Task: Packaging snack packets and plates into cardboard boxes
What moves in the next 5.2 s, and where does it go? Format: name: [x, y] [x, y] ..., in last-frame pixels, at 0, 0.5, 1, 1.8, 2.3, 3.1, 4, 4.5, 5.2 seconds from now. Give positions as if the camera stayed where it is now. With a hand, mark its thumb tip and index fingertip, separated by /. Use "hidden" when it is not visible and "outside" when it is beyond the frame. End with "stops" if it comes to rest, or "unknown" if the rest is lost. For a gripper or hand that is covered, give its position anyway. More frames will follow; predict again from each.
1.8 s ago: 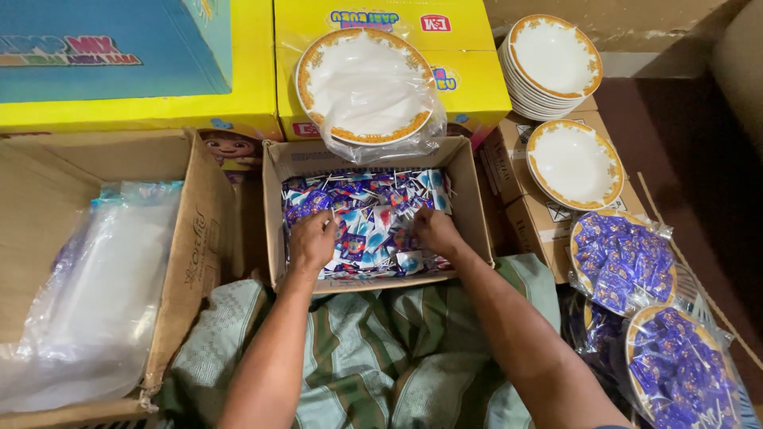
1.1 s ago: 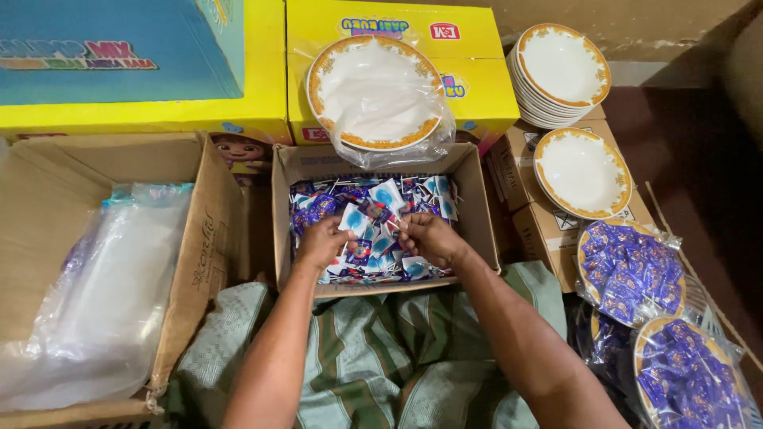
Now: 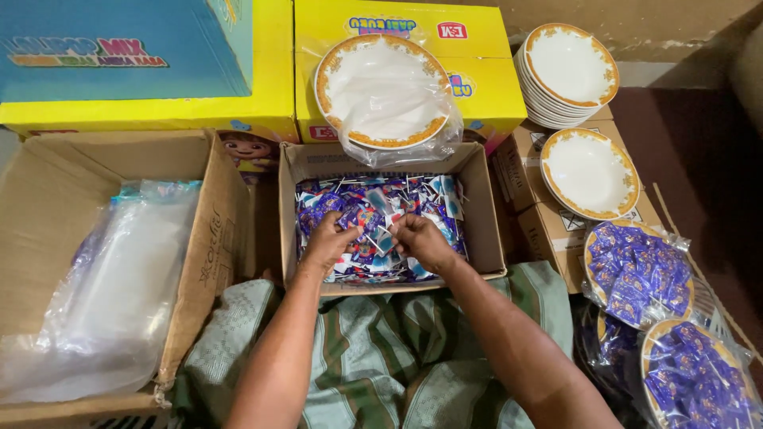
bunch of purple lollipop packets: [360, 219] [361, 218] [390, 197] [392, 201] [378, 224] [426, 154] [380, 96] stops
left hand: [363, 228]/[347, 217] [353, 226]/[344, 210] [359, 222]/[360, 223] [370, 243]/[371, 237] [372, 228]/[362, 216] [355, 209]/[354, 213] [357, 225]/[351, 230] [360, 233]/[359, 233] [331, 226]/[328, 226]
right hand: [393, 228]/[393, 230] [383, 242]/[382, 243] [407, 220]/[403, 226] [407, 224]/[403, 226] [397, 239]/[397, 247] [438, 188]/[435, 199] [407, 230]/[407, 227] [384, 244]/[381, 246] [384, 238]/[387, 239]

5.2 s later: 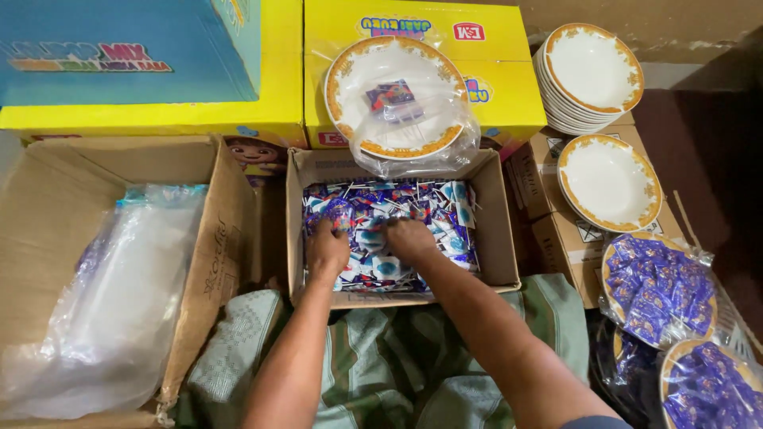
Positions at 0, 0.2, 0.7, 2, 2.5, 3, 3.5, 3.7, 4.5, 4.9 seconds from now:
bunch of purple lollipop packets: [339, 218] [333, 219] [376, 228] [379, 236] [367, 231] [364, 225] [364, 224] [363, 219] [357, 219] [347, 212]
left hand: [339, 230]/[336, 229] [338, 230]/[336, 227] [374, 237]/[370, 226] [372, 246]/[373, 236] [365, 230]/[359, 225] [358, 227]/[348, 220] [367, 228]/[357, 220] [364, 222]/[363, 221] [368, 222]/[358, 216] [356, 216]/[349, 214]
right hand: [393, 243]/[396, 243] [400, 245]/[406, 246] [393, 242]/[397, 256] [392, 250]/[395, 247] [405, 245]/[407, 243] [427, 246]/[424, 244] [390, 215]/[396, 217] [380, 218]/[380, 221] [376, 249]/[377, 231] [390, 223]/[394, 218]

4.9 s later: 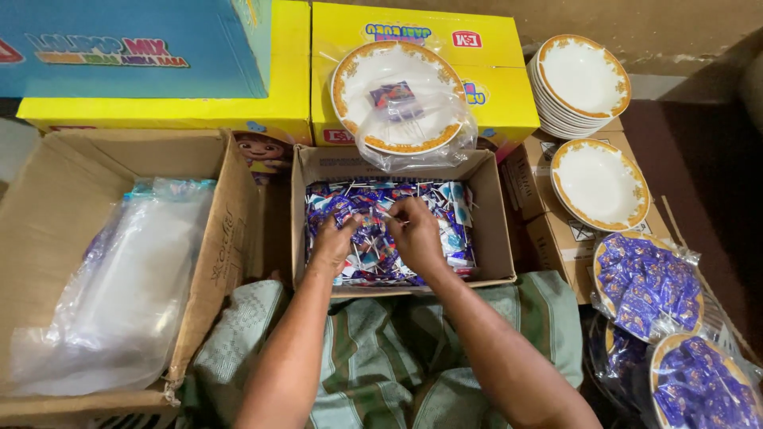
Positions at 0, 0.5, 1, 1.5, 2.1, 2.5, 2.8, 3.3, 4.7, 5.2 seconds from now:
bunch of purple lollipop packets: [347, 212] [343, 211] [344, 209] [417, 201] [425, 101] [415, 91] stops
bunch of purple lollipop packets: hidden hidden hidden hidden hidden hidden hidden [380, 234] [345, 227] [343, 229]
left hand: [356, 216]/[349, 214] [347, 215]/[341, 215] [350, 210]/[345, 202] [362, 201]/[356, 195] [368, 137]/[357, 134] [345, 186]/[334, 184] [356, 237]/[343, 238] [377, 248]/[368, 231] [351, 239]/[350, 237] [348, 239]/[345, 237]
right hand: [389, 221]/[393, 216] [371, 238]/[373, 227] [369, 233]/[362, 240] [435, 229]/[439, 255] [422, 133]/[423, 135] [425, 205]/[422, 209] [412, 245]/[413, 232] [389, 228]/[390, 229] [430, 232]/[428, 229] [424, 256]/[437, 234]

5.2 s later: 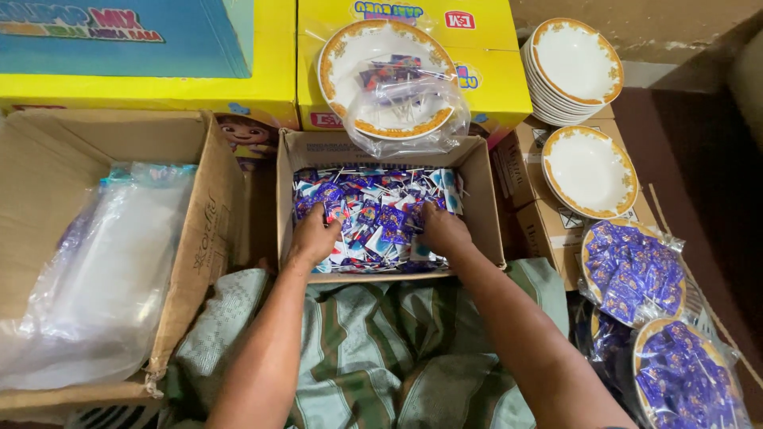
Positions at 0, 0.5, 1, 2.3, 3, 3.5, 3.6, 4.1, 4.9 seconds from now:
bunch of purple lollipop packets: [331, 213] [335, 211] [332, 213] [339, 216] [334, 211] [327, 203] [327, 203] [327, 204] [318, 200]
left hand: [337, 224]/[333, 221] [334, 221]/[330, 219] [335, 222]/[326, 205] [338, 218]/[331, 210] [332, 214]/[323, 205] [339, 209]/[323, 199] [332, 210]/[317, 202] [329, 207]/[318, 204] [325, 201]/[316, 200]
right hand: [414, 241]/[427, 219] [426, 220]/[435, 211] [382, 252]/[378, 235] [390, 216]/[396, 213] [387, 226]/[386, 219] [351, 228]/[349, 223] [348, 231]/[346, 227] [435, 223]/[432, 215] [353, 216]/[356, 210]

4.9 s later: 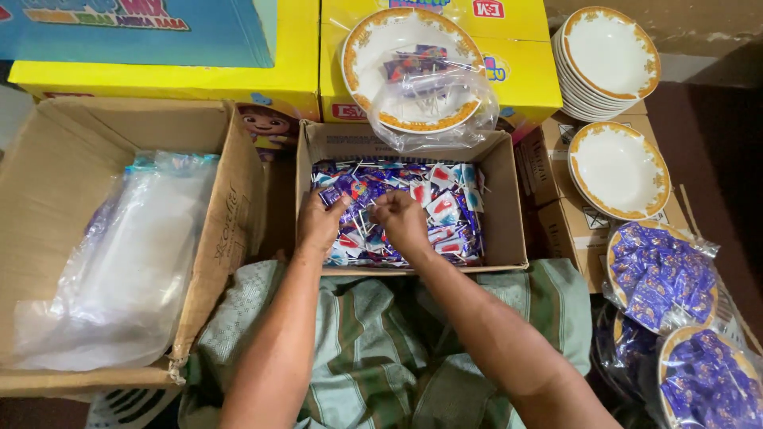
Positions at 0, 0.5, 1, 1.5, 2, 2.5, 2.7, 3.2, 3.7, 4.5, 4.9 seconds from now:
bunch of purple lollipop packets: [335, 194] [334, 192] [336, 190] [341, 189] [343, 189] [341, 192] [346, 193] [444, 133] [383, 64] [383, 55] [383, 55]
left hand: [342, 195]/[333, 194] [349, 199]/[335, 194] [347, 198]/[333, 191] [347, 197]/[333, 188] [349, 195]/[332, 187] [346, 195]/[331, 184] [352, 197]/[338, 187] [399, 121]/[360, 81] [388, 108]/[370, 99] [353, 212]/[343, 217] [357, 221]/[347, 224]
right hand: [370, 211]/[373, 205] [436, 195]/[440, 200] [467, 216]/[469, 217] [438, 194]/[435, 195] [361, 211]/[365, 212] [356, 215]/[347, 221] [365, 216]/[360, 233] [457, 163]/[451, 179] [399, 99]/[394, 99] [395, 238]/[394, 234] [405, 234]/[391, 229]

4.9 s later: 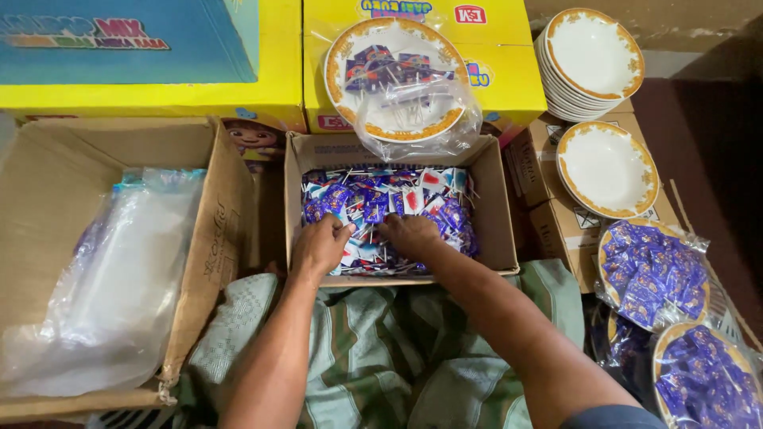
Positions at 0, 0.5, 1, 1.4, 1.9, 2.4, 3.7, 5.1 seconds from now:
bunch of purple lollipop packets: hidden [399, 217] [377, 214] [367, 220] [373, 219] [361, 223] [358, 209] [349, 204]
left hand: [351, 227]/[341, 230] [358, 226]/[348, 230] [363, 228]/[362, 213] [361, 224]/[361, 226] [374, 239]/[366, 221] [365, 231]/[356, 217] [363, 221]/[346, 213] [355, 216]/[338, 211]
right hand: [399, 238]/[385, 234] [405, 207]/[400, 194] [387, 233]/[388, 219] [404, 211]/[405, 200] [382, 221]/[386, 218] [453, 193]/[461, 186] [384, 213]/[387, 212] [415, 205]/[421, 200]

